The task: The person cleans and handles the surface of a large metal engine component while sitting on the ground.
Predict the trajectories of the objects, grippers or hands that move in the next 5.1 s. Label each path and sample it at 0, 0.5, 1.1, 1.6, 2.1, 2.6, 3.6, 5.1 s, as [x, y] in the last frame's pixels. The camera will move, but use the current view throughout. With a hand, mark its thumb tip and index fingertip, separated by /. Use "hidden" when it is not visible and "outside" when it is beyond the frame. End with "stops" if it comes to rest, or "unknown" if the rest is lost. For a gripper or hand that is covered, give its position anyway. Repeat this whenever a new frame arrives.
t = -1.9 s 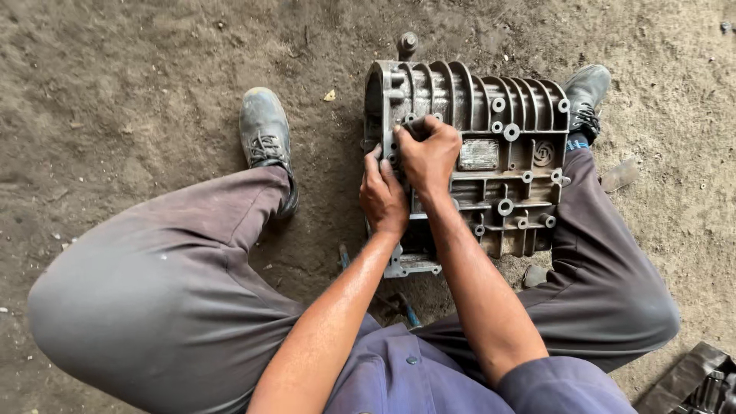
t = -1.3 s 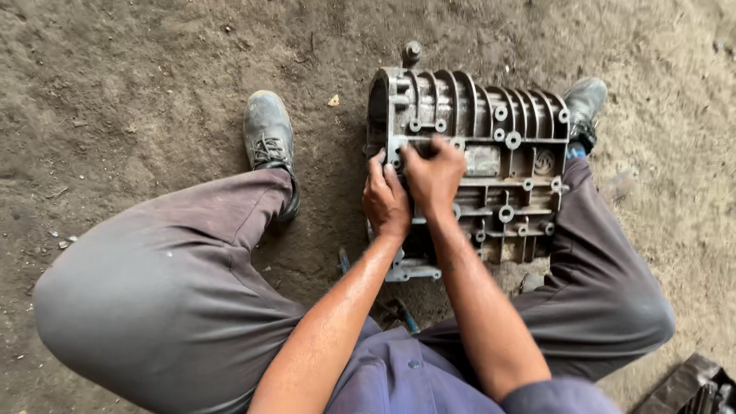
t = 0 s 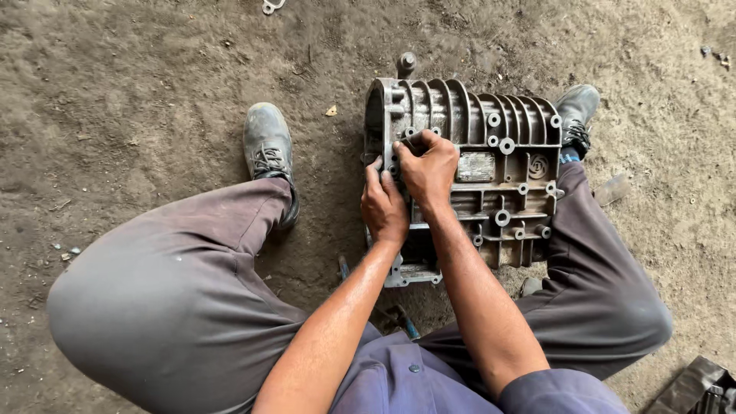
ribbed metal gearbox housing: [462, 178] [462, 181] [462, 183] [466, 176] [467, 167] [467, 163] [466, 171] [466, 178]
dark piece of sandpaper: [415, 145] [417, 158] [418, 166] [419, 167] [420, 163] [421, 157] [422, 166] [422, 165]
left hand: [386, 169]/[382, 159] [386, 168]/[389, 176] [391, 167]/[388, 177] [395, 168]/[389, 181] [398, 171]/[390, 185] [398, 171]/[392, 186] [398, 173]/[393, 187] [400, 177]/[397, 190]
right hand: [399, 144]/[408, 144] [404, 155]/[406, 158] [405, 164]/[408, 166] [406, 164]/[409, 168] [406, 157]/[412, 165] [408, 152]/[410, 158] [407, 161]/[411, 167] [409, 163]/[412, 167]

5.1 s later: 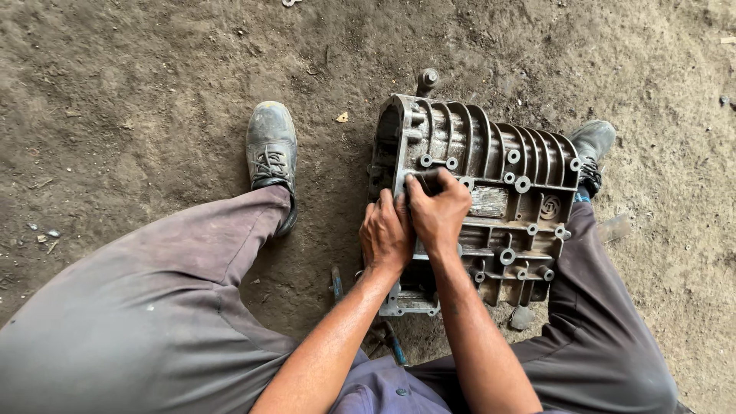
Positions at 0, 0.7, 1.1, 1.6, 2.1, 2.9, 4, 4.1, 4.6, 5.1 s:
ribbed metal gearbox housing: [473, 204] [472, 196] [471, 189] stops
dark piece of sandpaper: [427, 182] [425, 178] [426, 169] [426, 179] [426, 168] [425, 172] [425, 162] [425, 165] [436, 169] [426, 163]
right hand: [413, 178]/[416, 183] [410, 173]/[414, 179] [413, 167]/[416, 171] [414, 171]/[418, 180] [412, 164]/[416, 173] [410, 165]/[415, 173] [411, 159]/[417, 167] [412, 162]/[418, 169] [418, 164]/[421, 168] [413, 161]/[419, 161]

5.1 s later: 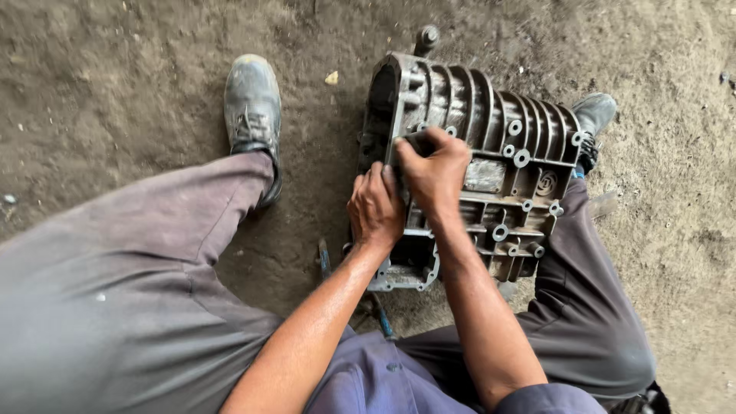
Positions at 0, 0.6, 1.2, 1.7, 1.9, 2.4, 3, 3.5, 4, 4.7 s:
dark piece of sandpaper: [419, 144] [434, 144] [416, 139] [429, 138] [414, 134] [424, 143] [412, 135] [423, 149] [429, 150] [425, 121]
left hand: [388, 167]/[387, 175] [386, 165]/[385, 172] [383, 164]/[384, 174] [386, 162]/[385, 170] [384, 162]/[384, 170] [385, 161]/[384, 169] [385, 160]/[385, 170] [383, 156]/[383, 161] [383, 155]/[383, 166] [383, 152]/[382, 145]
right hand: [405, 141]/[411, 141] [412, 144]/[419, 145] [403, 140]/[410, 138] [409, 137]/[416, 135] [400, 136]/[405, 132] [406, 144]/[411, 144] [397, 138]/[403, 138] [402, 144]/[409, 144] [410, 148]/[415, 151] [409, 117]/[420, 119]

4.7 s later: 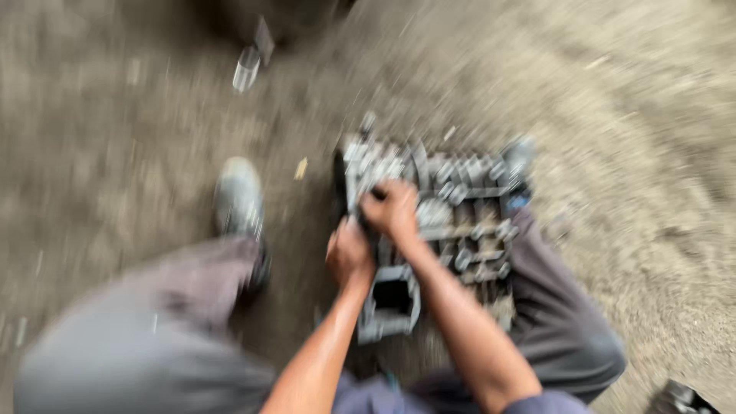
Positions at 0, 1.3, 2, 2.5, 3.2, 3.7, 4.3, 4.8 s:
ribbed metal gearbox housing: [423, 230] [439, 199] [434, 190] [434, 210] [413, 211] [420, 214] [425, 190] [436, 180]
dark piece of sandpaper: [377, 194] [471, 218] [429, 224] [456, 261] [448, 262] [453, 274] [491, 211] [521, 192]
left hand: [352, 225]/[352, 222] [373, 214]/[349, 217] [363, 209]/[347, 214] [409, 211]/[388, 177] [430, 182]/[413, 149] [382, 137]/[372, 118] [341, 160]/[328, 145] [343, 180]/[326, 172]
right hand: [365, 194]/[374, 194] [461, 212]/[457, 220] [416, 217]/[417, 227] [454, 250]/[448, 256] [459, 255]/[448, 257] [451, 263]/[444, 262] [485, 201]/[479, 202] [516, 176]/[509, 177]

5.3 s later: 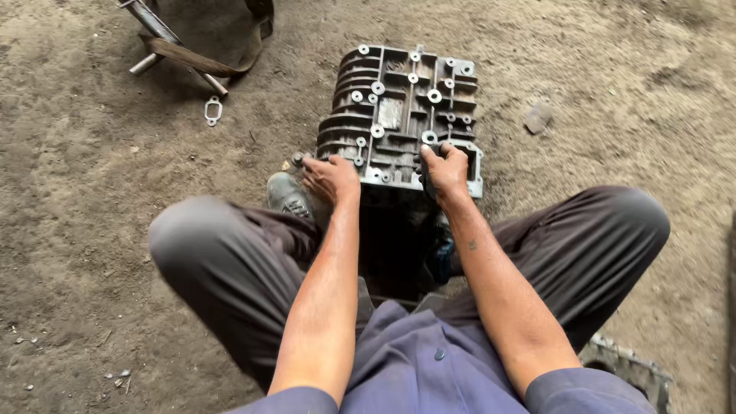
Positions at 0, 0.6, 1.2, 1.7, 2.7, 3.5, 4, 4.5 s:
ribbed metal gearbox housing: [403, 120] [391, 129] [383, 121] [385, 122] [388, 124] [392, 135] [392, 135] [410, 130]
dark piece of sandpaper: [435, 153] [389, 186] [370, 179] [374, 178] [374, 178] [372, 187] [372, 188] [359, 176]
left hand: [329, 155]/[304, 155] [355, 193]/[361, 201] [361, 192]/[363, 197] [359, 185]/[358, 194] [363, 193]/[360, 198] [356, 198]/[354, 203] [371, 199]/[362, 191] [362, 178]/[369, 174]
right hand: [422, 147]/[423, 154] [376, 183]/[386, 186] [359, 177]/[365, 177] [362, 177]/[372, 180] [363, 177]/[375, 180] [368, 188]/[373, 183] [380, 187]/[384, 189] [415, 174]/[414, 178]

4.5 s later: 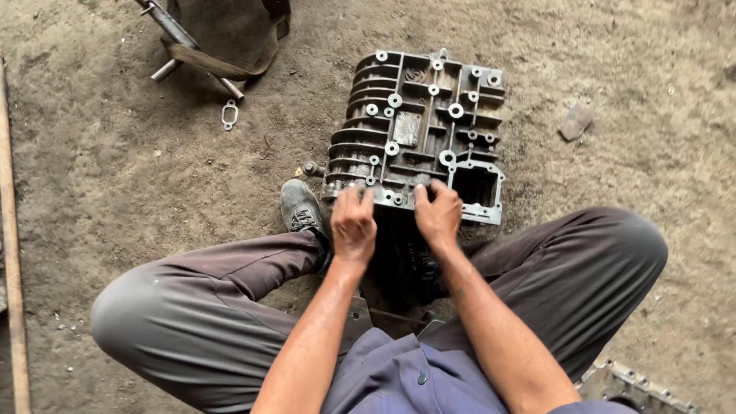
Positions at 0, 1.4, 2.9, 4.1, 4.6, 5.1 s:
ribbed metal gearbox housing: [419, 138] [425, 127] [424, 128] [400, 131] stops
dark piece of sandpaper: [358, 191] [373, 180] [353, 189] [381, 199] [378, 199] [370, 191]
left hand: [360, 193]/[369, 188] [387, 193]/[387, 190] [356, 200]/[367, 187] [368, 181]/[367, 177] [359, 197]/[357, 201] [365, 198]/[360, 209]
right hand: [421, 187]/[421, 191] [420, 184]/[419, 166] [420, 184]/[419, 164] [390, 186]/[383, 196] [383, 187]/[387, 189] [366, 185]/[374, 172]

